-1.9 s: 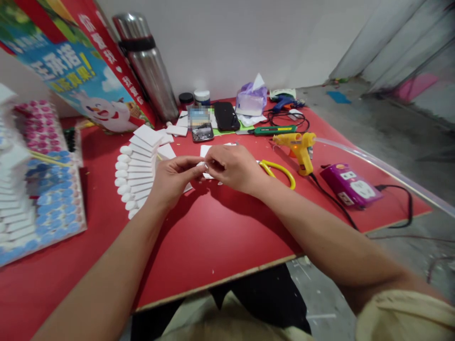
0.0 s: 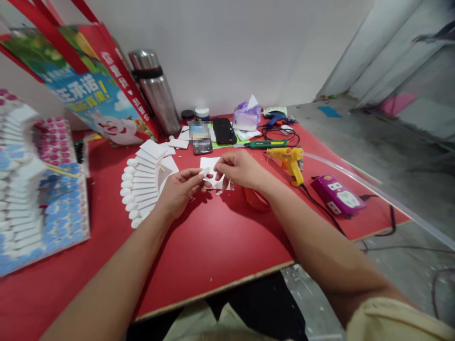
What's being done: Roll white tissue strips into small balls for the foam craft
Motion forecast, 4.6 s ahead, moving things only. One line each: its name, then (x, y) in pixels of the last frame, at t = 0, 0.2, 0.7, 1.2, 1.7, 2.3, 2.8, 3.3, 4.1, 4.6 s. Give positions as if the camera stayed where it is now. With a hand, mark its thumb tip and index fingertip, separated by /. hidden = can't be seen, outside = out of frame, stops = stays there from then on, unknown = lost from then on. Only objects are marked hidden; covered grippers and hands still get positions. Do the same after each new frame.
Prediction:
yellow hot glue gun: (291, 160) (291, 160) (289, 160) (267, 164) (238, 170) (235, 172) (235, 171) (234, 173) (240, 168) (284, 154)
right hand: (217, 170)/(217, 176) (224, 173)/(235, 181) (288, 179)/(292, 172) unknown

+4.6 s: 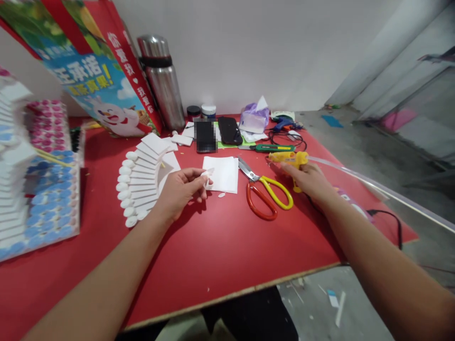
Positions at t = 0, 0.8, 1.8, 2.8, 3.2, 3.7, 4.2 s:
right hand: (281, 163)/(282, 173) (290, 199)/(286, 186) (222, 182)/(209, 169) (232, 181)/(215, 168) (219, 186)/(209, 161) (222, 188)/(204, 170) (224, 189)/(205, 177)

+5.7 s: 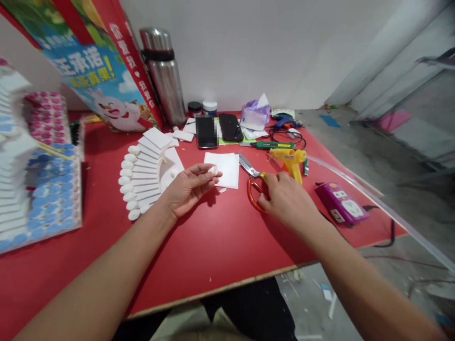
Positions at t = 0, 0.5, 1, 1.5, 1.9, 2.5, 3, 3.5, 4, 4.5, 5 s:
small white tissue ball: (213, 170) (214, 170) (216, 171) (220, 172) (221, 171) (221, 176) (206, 179) (192, 182) (179, 185) stops
scissors with red and yellow handles: (257, 175) (266, 175) (248, 192) (241, 190) (242, 192) (268, 180) (262, 180) (263, 180) (261, 192) (265, 182) (260, 176)
left hand: (215, 175)/(213, 167) (213, 173)/(212, 167) (215, 174)/(213, 168) (222, 179)/(218, 172) (223, 179)/(219, 173) (222, 177)/(219, 172) (184, 180)/(189, 183) (199, 185)/(199, 183) (236, 186)/(234, 177) (217, 172)/(218, 176) (221, 184)/(224, 192)
right hand: (263, 191)/(268, 183) (266, 192)/(267, 175) (236, 222)/(248, 189) (232, 213)/(241, 187) (234, 207)/(240, 189) (264, 188)/(272, 180) (259, 188)/(267, 182) (261, 187)/(267, 181) (255, 206)/(260, 195) (259, 191)/(266, 186) (254, 183)/(260, 181)

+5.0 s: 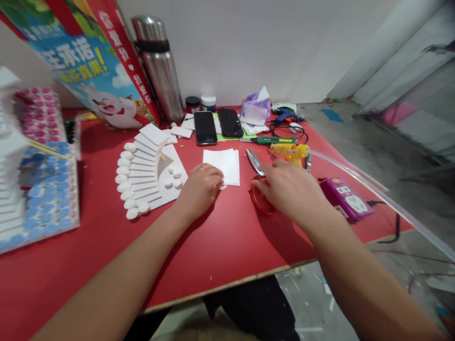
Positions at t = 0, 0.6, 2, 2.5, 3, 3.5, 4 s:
white tissue sheet: (223, 165) (218, 164) (220, 168) (219, 166) (200, 149) (188, 142) (200, 151)
folded white tissue stack: hidden hidden hidden hidden (214, 191) (220, 180) (230, 176)
left hand: (221, 181)/(223, 189) (212, 175)/(218, 179) (217, 177)/(224, 176) (216, 178)/(219, 183) (186, 146)/(181, 145) (171, 141)/(163, 139) (183, 146)/(183, 130)
right hand: (254, 179)/(260, 178) (220, 184)/(221, 185) (264, 208)/(258, 205) (237, 173)/(240, 184) (212, 186)/(213, 170) (218, 172)/(217, 165) (216, 163)/(213, 155)

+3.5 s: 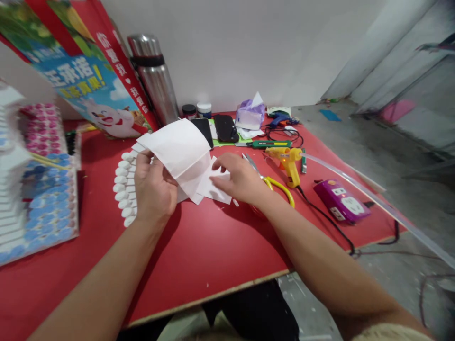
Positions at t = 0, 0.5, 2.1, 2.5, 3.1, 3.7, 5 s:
white tissue sheet: (179, 152) (190, 160) (228, 123) (240, 155) (234, 200) (221, 176) (224, 180)
folded white tissue stack: (215, 186) (212, 199) stops
left hand: (165, 150)/(157, 149) (177, 154)/(177, 139) (196, 166)/(187, 149) (221, 185)/(208, 159) (212, 175)/(208, 168) (196, 170)/(196, 164) (200, 172)/(193, 172)
right hand: (214, 178)/(213, 171) (208, 170)/(207, 162) unknown

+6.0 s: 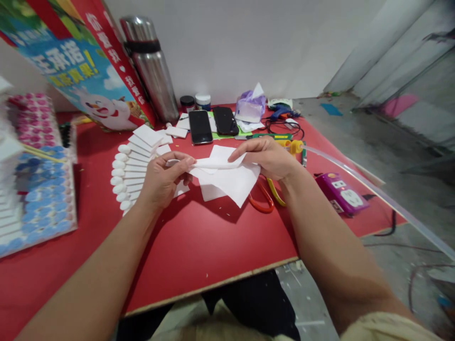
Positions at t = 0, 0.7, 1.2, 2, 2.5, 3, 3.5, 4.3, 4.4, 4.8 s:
white tissue sheet: (225, 173) (222, 182) (227, 182) (244, 200) (244, 197) (249, 195) (244, 193) (254, 203) stops
left hand: (193, 159)/(191, 162) (206, 167)/(206, 163) (205, 167)/(208, 162) (209, 183)/(212, 182) (212, 175)/(211, 173) (210, 175)/(212, 175) (207, 166)/(205, 156) (208, 173)/(204, 182) (209, 172)/(206, 185) (211, 178)/(206, 190)
right hand: (240, 161)/(233, 158) (217, 187)/(208, 175) (224, 177)/(217, 170) (212, 195)/(200, 184) (209, 179)/(215, 184) (212, 175)/(215, 183) (211, 168)/(215, 176) (212, 177)/(214, 181) (212, 175)/(214, 181) (213, 179)/(220, 186)

